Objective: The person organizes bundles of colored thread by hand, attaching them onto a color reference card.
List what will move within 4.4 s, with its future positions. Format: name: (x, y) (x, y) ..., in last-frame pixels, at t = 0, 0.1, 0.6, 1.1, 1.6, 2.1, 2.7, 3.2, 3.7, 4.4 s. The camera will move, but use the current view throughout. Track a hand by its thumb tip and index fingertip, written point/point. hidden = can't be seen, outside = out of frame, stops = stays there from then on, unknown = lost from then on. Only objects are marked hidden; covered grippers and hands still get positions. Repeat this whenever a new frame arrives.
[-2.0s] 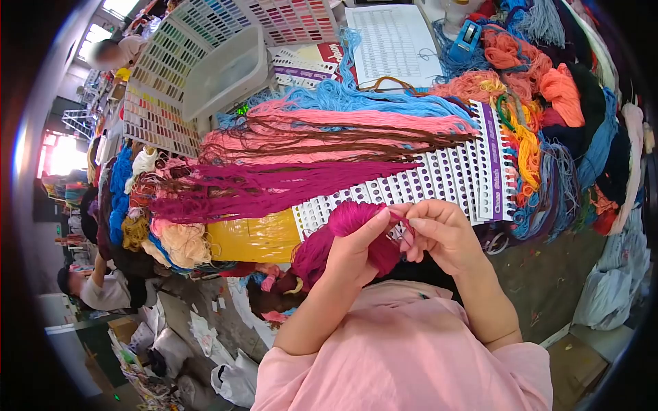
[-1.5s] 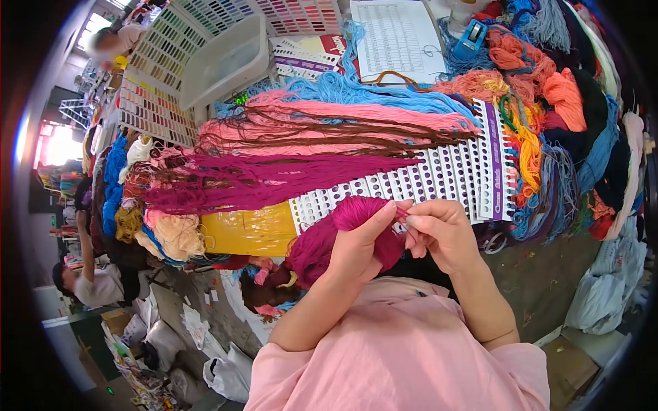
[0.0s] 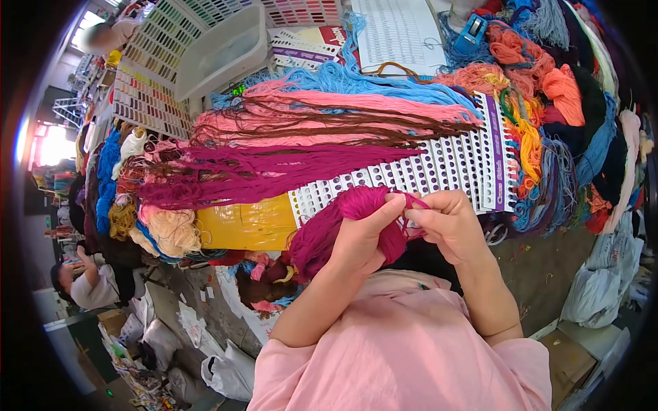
magenta thread skein: (360, 214) (360, 214) (361, 213) (363, 213) (362, 214) (365, 211) (259, 268) (376, 158) (391, 155) (379, 167)
length of magenta thread: hidden hidden hidden hidden hidden (417, 203) (552, 183) (519, 138) (517, 138) (492, 142)
left hand: (395, 200)/(407, 195) (400, 205)/(411, 198) (399, 205)/(402, 198) (403, 205)/(405, 200) (394, 199)/(408, 199) (392, 203)/(405, 202) (176, 269)/(173, 272) (432, 150)/(431, 155) (442, 152)/(444, 157) (399, 145)/(396, 155)
right hand: (414, 210)/(405, 212) (414, 212)/(405, 211) (419, 210)/(409, 210) (416, 216)/(408, 216) (413, 221)/(407, 220) (424, 224)/(420, 219) (633, 168)/(633, 161) (451, 151)/(455, 148) (454, 167)/(453, 150) (444, 165)/(447, 145)

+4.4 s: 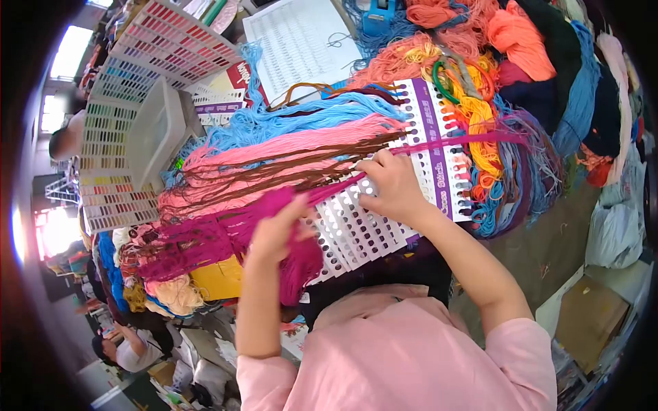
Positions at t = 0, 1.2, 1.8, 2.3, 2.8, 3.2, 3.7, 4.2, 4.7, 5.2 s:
magenta thread skein: (288, 228) (268, 295) (265, 296) (263, 294) (263, 298) (268, 295) (270, 289) (244, 291) (311, 205) (312, 195)
length of magenta thread: hidden hidden hidden hidden hidden (311, 280) (332, 272) (539, 97) (461, 98) (460, 105)
left hand: (302, 197)/(306, 206) (292, 285)/(311, 270) (288, 287)/(307, 273) (276, 277)/(296, 269) (272, 285)/(307, 269) (288, 283)/(308, 269) (232, 277)/(232, 283) (216, 256)/(219, 246) (371, 186)/(373, 192) (342, 174)/(349, 169)
right hand: (366, 195)/(365, 171) (318, 287)/(310, 288) (306, 292)/(305, 296) (305, 287)/(300, 292) (299, 292)/(297, 293) (306, 292)/(299, 292) (378, 253)/(369, 249) (503, 110)/(498, 104) (387, 180)/(386, 165) (385, 186)/(382, 168)

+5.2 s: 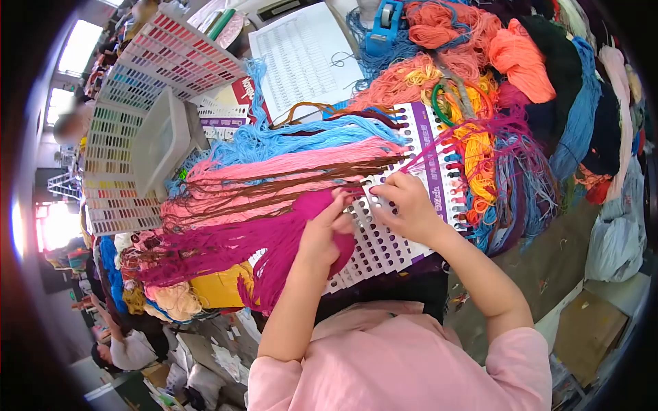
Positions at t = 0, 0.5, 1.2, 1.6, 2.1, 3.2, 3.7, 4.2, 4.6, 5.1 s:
magenta thread skein: (311, 216) (284, 260) (274, 297) (282, 302) (286, 305) (279, 310) (273, 312) (278, 311) (276, 311) (256, 301)
length of magenta thread: (458, 130) (335, 208) hidden hidden hidden hidden hidden hidden hidden hidden
length of magenta thread: hidden hidden hidden hidden hidden hidden hidden hidden (318, 302) (424, 257)
left hand: (340, 196)/(346, 192) (281, 219)/(284, 230) (259, 271)/(288, 256) (305, 289)/(331, 273) (310, 293)/(331, 278) (290, 297)/(322, 292) (286, 299)/(313, 298) (294, 301)/(319, 295) (299, 305)/(321, 299) (209, 305)/(207, 300)
right hand: (381, 210)/(379, 192) (375, 213)/(375, 187) (358, 241)/(361, 235) (334, 293)/(325, 295) (340, 303)/(333, 304) (332, 306)/(330, 310) (329, 306)/(320, 303) (322, 317)/(314, 313) (331, 310)/(319, 305) (576, 201)/(568, 197)

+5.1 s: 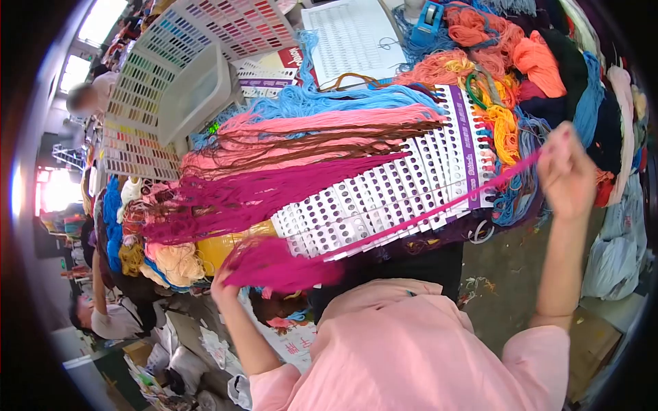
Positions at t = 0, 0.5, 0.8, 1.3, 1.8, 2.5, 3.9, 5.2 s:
magenta thread skein: (269, 267) (342, 168) (366, 166) (372, 160) (361, 183) (345, 217) (334, 238) (336, 238)
length of magenta thread: (473, 192) (530, 100) (515, 101) (509, 110) (476, 129) hidden hidden hidden
left hand: (217, 267)/(216, 261) (383, 149)/(388, 150) (424, 160)/(425, 165) (406, 147)/(410, 145) (370, 151)/(372, 160) (350, 190)/(376, 183) (345, 211)/(389, 204) (345, 218)/(376, 217)
right hand: (586, 138)/(580, 134) (449, 131)/(450, 130) (442, 151)/(444, 142) (437, 165)/(437, 146) (433, 164)/(434, 143) (420, 189)/(424, 189) (378, 232)/(368, 228) (405, 227)/(395, 224)

